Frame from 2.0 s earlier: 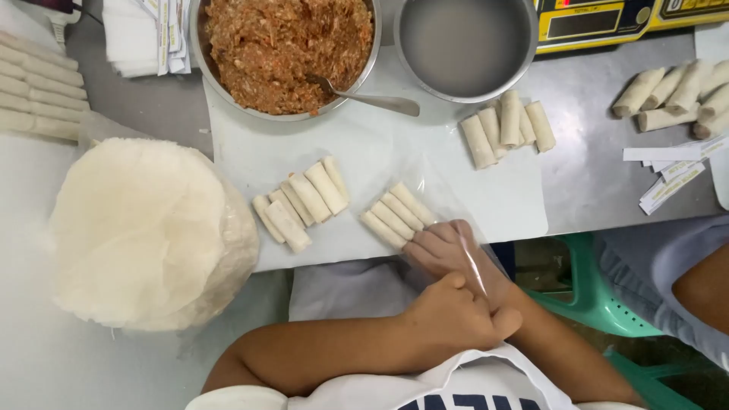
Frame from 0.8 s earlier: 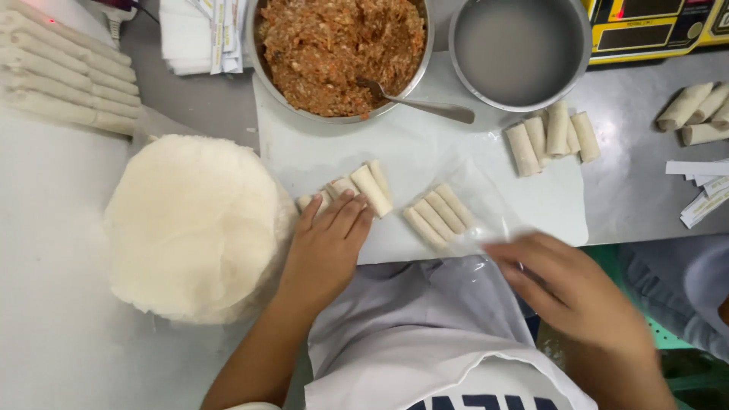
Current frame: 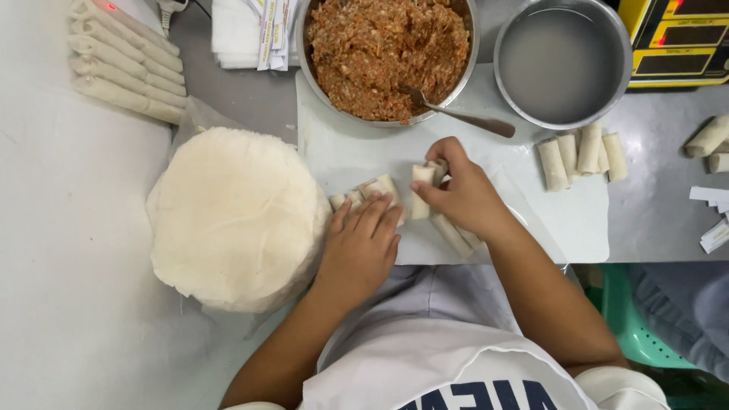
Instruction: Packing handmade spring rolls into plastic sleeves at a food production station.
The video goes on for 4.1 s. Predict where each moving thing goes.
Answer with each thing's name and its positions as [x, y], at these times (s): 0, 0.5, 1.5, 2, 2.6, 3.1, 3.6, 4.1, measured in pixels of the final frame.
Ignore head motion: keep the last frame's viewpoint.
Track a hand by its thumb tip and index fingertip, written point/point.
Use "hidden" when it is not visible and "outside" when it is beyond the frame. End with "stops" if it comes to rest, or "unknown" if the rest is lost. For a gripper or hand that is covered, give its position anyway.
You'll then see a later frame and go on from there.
clear plastic sleeve with spring rolls: [484, 231] [484, 231] [484, 231] [484, 231] [484, 231] [493, 227] [496, 227] [521, 246]
pair of spring rolls: [427, 186] [450, 203] [455, 208] [468, 219] [570, 184] [589, 70] [615, 44] [642, 190]
left hand: [397, 235]/[399, 205] [443, 213]/[440, 183] [448, 221]/[448, 188] [453, 239]/[429, 176] [488, 280]/[485, 236] [470, 253]/[469, 248] [470, 250]/[467, 247] [573, 333]/[553, 298]
right hand: [418, 188]/[431, 160] [458, 213]/[461, 168] [452, 256]/[468, 185] [471, 245]/[478, 199] [587, 213]/[570, 161] [604, 67]/[592, 67] [623, 65]/[614, 41] [662, 212]/[644, 176]

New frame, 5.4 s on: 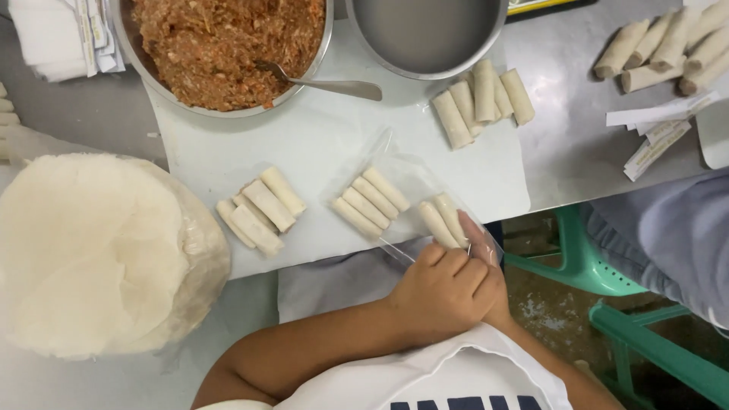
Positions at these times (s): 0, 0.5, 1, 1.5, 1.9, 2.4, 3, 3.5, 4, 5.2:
pair of spring rolls: [444, 222] [430, 210] [428, 206] [417, 188] [404, 176] [397, 169] stops
left hand: [489, 260]/[476, 283] [473, 254]/[474, 277] [475, 252]/[476, 271] [479, 250]/[494, 250] [490, 268]/[495, 270] [496, 269]/[494, 272] [488, 267]/[494, 271] [491, 268]/[496, 274] [489, 266]/[498, 276] [493, 261]/[498, 269]
right hand: [475, 220]/[465, 257] [459, 213]/[452, 236] [460, 211]/[462, 211] [431, 224]/[436, 201] [430, 235]/[431, 194] [414, 234]/[417, 190] [425, 230]/[399, 202] [415, 232]/[407, 197] [420, 230]/[409, 198] [448, 232]/[434, 222]

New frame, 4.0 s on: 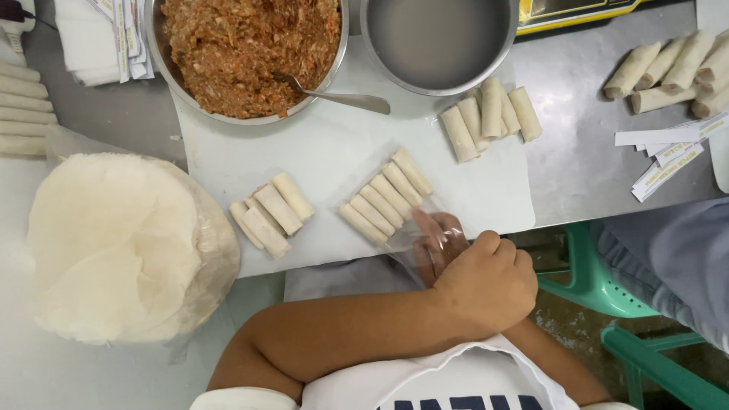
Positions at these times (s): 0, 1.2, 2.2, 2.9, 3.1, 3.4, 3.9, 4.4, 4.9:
left hand: [493, 277]/[501, 287] [497, 272]/[502, 281] [497, 277]/[506, 281] [485, 287]/[493, 307] [487, 288]/[491, 303] [489, 282]/[495, 296] [485, 274]/[497, 290] [489, 277]/[497, 292] [491, 284]/[493, 302]
right hand: [426, 237]/[417, 205] [455, 241]/[442, 230] [427, 240]/[409, 241] [405, 232]/[415, 248] [415, 238]/[421, 253] [428, 236]/[443, 261] [431, 198]/[440, 243] [422, 217]/[426, 229] [436, 245]/[435, 249]

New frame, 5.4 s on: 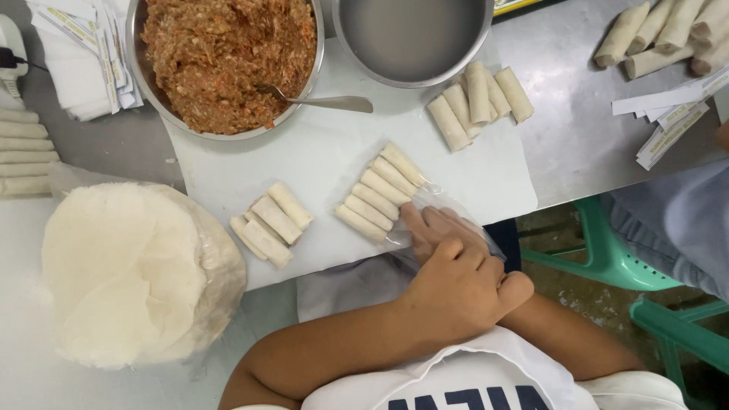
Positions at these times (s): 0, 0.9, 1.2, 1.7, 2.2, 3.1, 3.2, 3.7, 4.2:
clear plastic sleeve with spring rolls: [413, 213] [410, 215] [410, 214] [409, 214] [404, 217] [404, 220] [404, 220] [404, 219] [398, 219]
left hand: [491, 267]/[497, 285] [490, 272]/[498, 288] [495, 273]/[499, 287] [486, 272]/[492, 286] [471, 281]/[482, 296] [445, 285]/[454, 300] [443, 284]/[454, 300] [446, 284]/[456, 302] [456, 278]/[463, 297]
right hand: [423, 212]/[437, 249] [419, 225]/[418, 242] [416, 225]/[411, 234] [412, 233]/[409, 245] [403, 239]/[395, 248] [417, 240]/[401, 236] [419, 235]/[406, 241] [421, 242]/[406, 243] [437, 229]/[430, 259]

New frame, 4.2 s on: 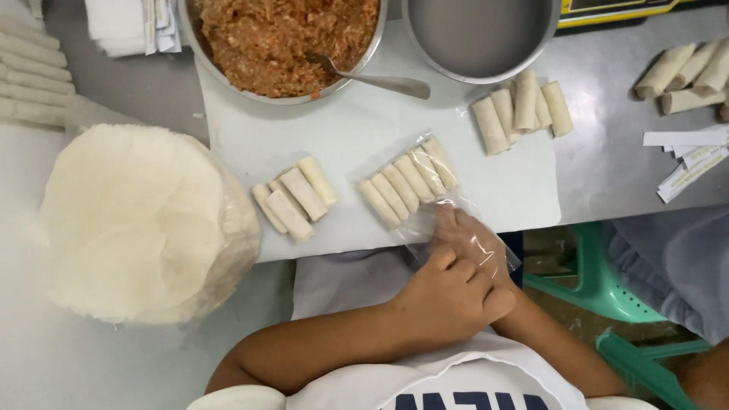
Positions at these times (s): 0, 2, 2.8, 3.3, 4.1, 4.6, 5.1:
clear plastic sleeve with spring rolls: [433, 211] [411, 211] stops
spring roll: [290, 215] [290, 215] [293, 205] [297, 207] [259, 240] [277, 250] [278, 232]
spring roll: [304, 194] [304, 194] [304, 194] [304, 194] [304, 194] [305, 191] [296, 219]
left hand: [482, 278]/[488, 297] [349, 293]/[348, 303] unknown
right hand: [460, 229]/[448, 258] [447, 276]/[432, 255] [301, 244]/[296, 206] [306, 240]/[300, 207] [283, 246]/[269, 213] [305, 205]/[306, 166] [296, 227]/[299, 186]

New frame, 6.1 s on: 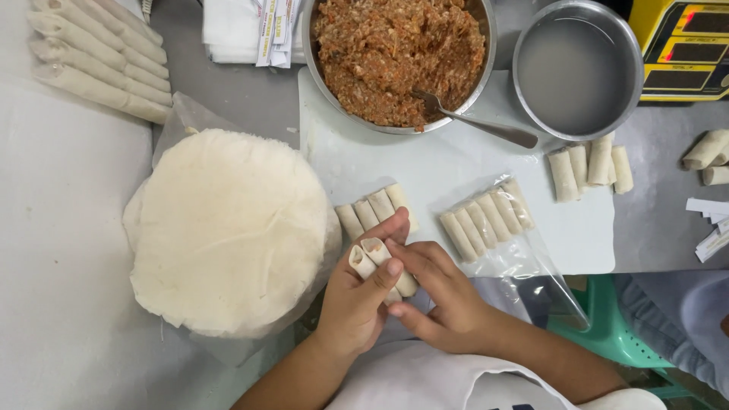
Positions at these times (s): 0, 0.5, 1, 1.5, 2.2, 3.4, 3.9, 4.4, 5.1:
spring roll: [374, 274] [374, 277] [365, 279] [338, 280] [363, 268] [360, 279] [364, 281] [360, 284] [345, 311]
spring roll: [390, 266] [391, 266] [384, 267] [353, 267] [380, 253] [376, 267] [381, 269] [377, 272] [360, 302]
spring roll: [400, 203] [400, 203] [400, 203] [399, 201] [407, 231] [392, 251] [402, 251] [394, 260] [375, 293]
left hand: [397, 261]/[399, 219] [397, 262]/[396, 222] [377, 250]/[393, 222] [348, 251]/[357, 227] [384, 241]/[389, 206] [382, 253]/[386, 220] [382, 253]/[389, 220] [387, 263]/[385, 226] [373, 290]/[371, 261]
right hand: [394, 303]/[393, 243] [399, 307]/[398, 246] [406, 297]/[392, 262] [398, 220]/[402, 190] [410, 245]/[407, 206] [411, 281]/[397, 234] [424, 274]/[407, 231] [409, 317]/[398, 250] [391, 218]/[393, 187]

